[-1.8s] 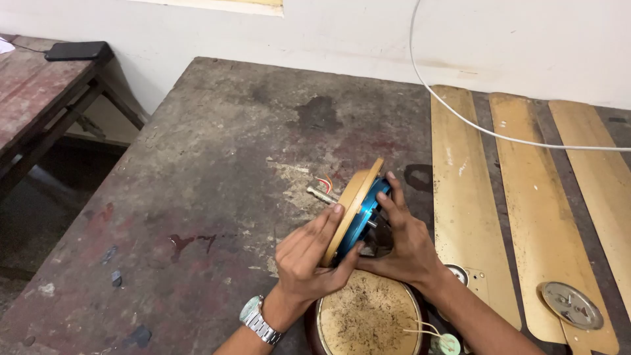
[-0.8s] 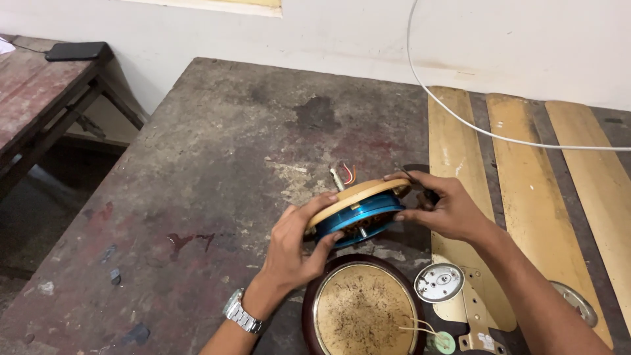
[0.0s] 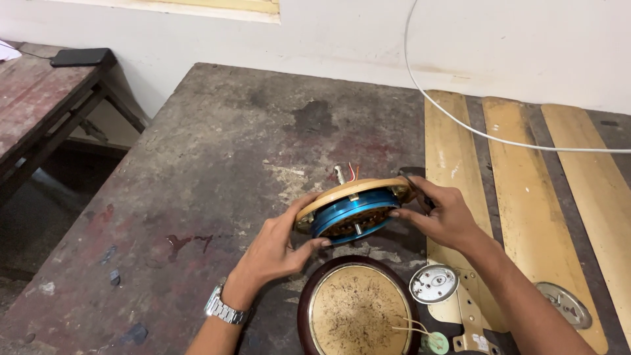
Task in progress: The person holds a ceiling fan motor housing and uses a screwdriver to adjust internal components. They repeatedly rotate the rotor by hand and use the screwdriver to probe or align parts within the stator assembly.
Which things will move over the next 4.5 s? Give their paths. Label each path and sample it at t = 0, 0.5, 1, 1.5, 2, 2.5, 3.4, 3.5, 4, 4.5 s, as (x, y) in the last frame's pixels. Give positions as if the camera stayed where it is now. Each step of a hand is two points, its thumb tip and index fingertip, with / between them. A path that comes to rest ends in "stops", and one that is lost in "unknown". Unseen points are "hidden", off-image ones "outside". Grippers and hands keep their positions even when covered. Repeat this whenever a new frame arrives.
gold fan motor housing with blue rotor and stator: (353, 208) (355, 206) (356, 204) (359, 202) (346, 198) (336, 193) (332, 194) (327, 197) (340, 205) (394, 235)
black-handled screwdriver: (420, 194) (426, 196) (428, 192) (426, 191) (412, 186) (391, 214) (420, 212) (412, 204) (412, 187) (461, 212)
left hand: (325, 243)/(319, 193) (319, 238)/(323, 193) (327, 240)/(324, 190) (332, 238)/(323, 193) (317, 219)/(308, 178) (316, 211)/(307, 185) (313, 215)/(298, 187) (309, 213)/(289, 186) (292, 211)/(294, 193) (367, 242)/(345, 207)
right hand: (397, 214)/(401, 177) (401, 215)/(407, 181) (402, 206)/(399, 177) (407, 203)/(401, 172) (383, 196)/(392, 157) (384, 216)/(388, 207) (403, 204)/(411, 191) (389, 194)/(403, 184) (401, 193)/(389, 193) (464, 226)/(439, 215)

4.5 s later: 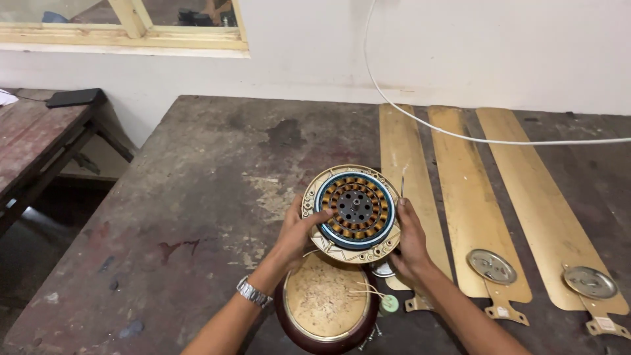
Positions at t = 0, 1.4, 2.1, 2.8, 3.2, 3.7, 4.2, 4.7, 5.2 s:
gold fan motor housing with blue rotor and stator: (352, 213) (392, 210) (393, 209) (398, 209) (395, 209) (393, 207) (369, 208) (328, 197) (317, 196)
black-handled screwdriver: (402, 193) (445, 204) (449, 208) (452, 209) (451, 209) (451, 209) (429, 200) (380, 179) (371, 186)
left hand: (328, 216)/(315, 195) (398, 201)/(369, 192) (388, 199)/(383, 201) (401, 200)/(376, 196) (407, 200)/(381, 200) (395, 183)/(367, 189) (324, 195)/(349, 199) (279, 200)/(316, 194) (276, 201)/(306, 193)
right hand: (403, 202)/(388, 198) (441, 209)/(426, 204) (445, 208)/(433, 204) (447, 206)/(431, 201) (446, 206)/(430, 207) (446, 206)/(432, 202) (423, 205)/(408, 202) (369, 178)/(371, 175) (360, 191)/(363, 182)

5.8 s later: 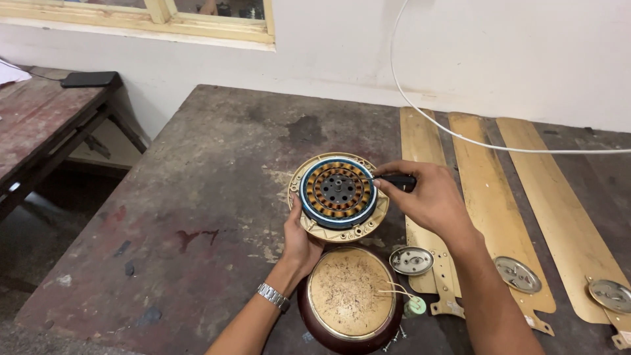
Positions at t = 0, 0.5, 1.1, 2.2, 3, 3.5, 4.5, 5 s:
black-handled screwdriver: (393, 179) (379, 177) (381, 168) (365, 171) (379, 167) (379, 166) (380, 166) (372, 169)
left hand: (296, 195)/(325, 189) (300, 195)/(330, 190) (302, 194)/(334, 192) (307, 195)/(333, 194) stops
right hand: (381, 187)/(382, 174) (363, 177)/(375, 190) (365, 168)/(364, 170) (357, 173)/(355, 169) (369, 172)/(369, 180) (368, 169)/(377, 187) (370, 166)/(365, 169) (359, 168)/(361, 174)

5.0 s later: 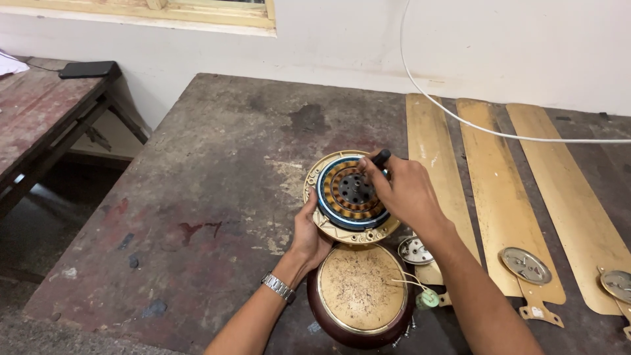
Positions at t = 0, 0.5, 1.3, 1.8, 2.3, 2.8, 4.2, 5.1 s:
gold fan motor housing with blue rotor and stator: (352, 195) (352, 198) (354, 198) (355, 200) (353, 197) (351, 194) (334, 185) (340, 186)
black-handled screwdriver: (378, 161) (371, 164) (374, 163) (379, 162) (395, 153) (411, 146) (399, 160) (433, 177)
left hand: (312, 190)/(341, 188) (314, 189)/(345, 188) (315, 190)/(346, 190) (315, 190)/(346, 189) (309, 188)/(342, 187) (307, 190)/(337, 185) (302, 197)/(310, 187) (331, 201)/(320, 174)
right hand: (364, 160)/(366, 166) (359, 165)/(361, 167) (363, 165)/(374, 171) (364, 164)/(365, 162) (381, 153)/(380, 168) (397, 141)/(396, 154) (378, 172)/(391, 158) (426, 157)/(405, 172)

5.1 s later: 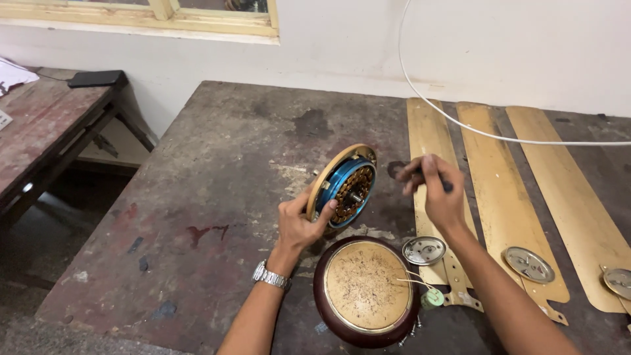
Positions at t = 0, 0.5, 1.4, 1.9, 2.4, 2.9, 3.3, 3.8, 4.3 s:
black-handled screwdriver: (434, 177) (408, 221) (407, 222) (400, 229) (413, 222) (414, 217) (404, 232) (446, 213) (403, 189)
left hand: (335, 201)/(324, 176) (334, 199)/(322, 176) (336, 200)/(325, 176) (337, 201)/(324, 176) (339, 205)/(327, 177) (345, 205)/(332, 177) (340, 202)/(328, 175) (340, 202)/(327, 174) (347, 205)/(334, 172)
right hand: (427, 158)/(407, 173) (392, 212)/(380, 211) (389, 214)/(377, 218) (382, 219)/(375, 227) (392, 210)/(382, 217) (398, 207)/(388, 213) (385, 220)/(376, 227) (425, 196)/(416, 206) (390, 187)/(395, 169)

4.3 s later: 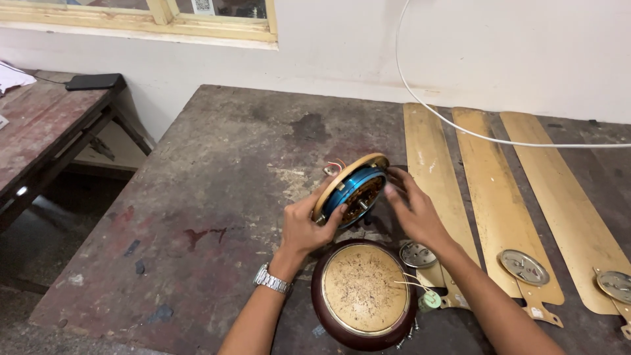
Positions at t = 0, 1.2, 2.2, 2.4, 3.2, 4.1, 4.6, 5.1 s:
gold fan motor housing with blue rotor and stator: (351, 191) (357, 206) (356, 192) (350, 192) (339, 190) (303, 167) stops
black-handled screwdriver: (399, 191) hidden hidden hidden (367, 210) stops
left hand: (344, 207)/(331, 175) (348, 240)/(346, 190) (359, 233)/(347, 201) (354, 225)/(343, 197) (332, 203)/(321, 179) (269, 179)/(274, 175) (295, 186)/(275, 164) (305, 188)/(276, 158)
right hand: (386, 188)/(391, 171) (388, 182)/(377, 180) (403, 179)/(388, 159) (397, 178)/(381, 166) (371, 190)/(380, 162) (292, 201)/(329, 136) (296, 202)/(335, 138) (327, 169)/(338, 135)

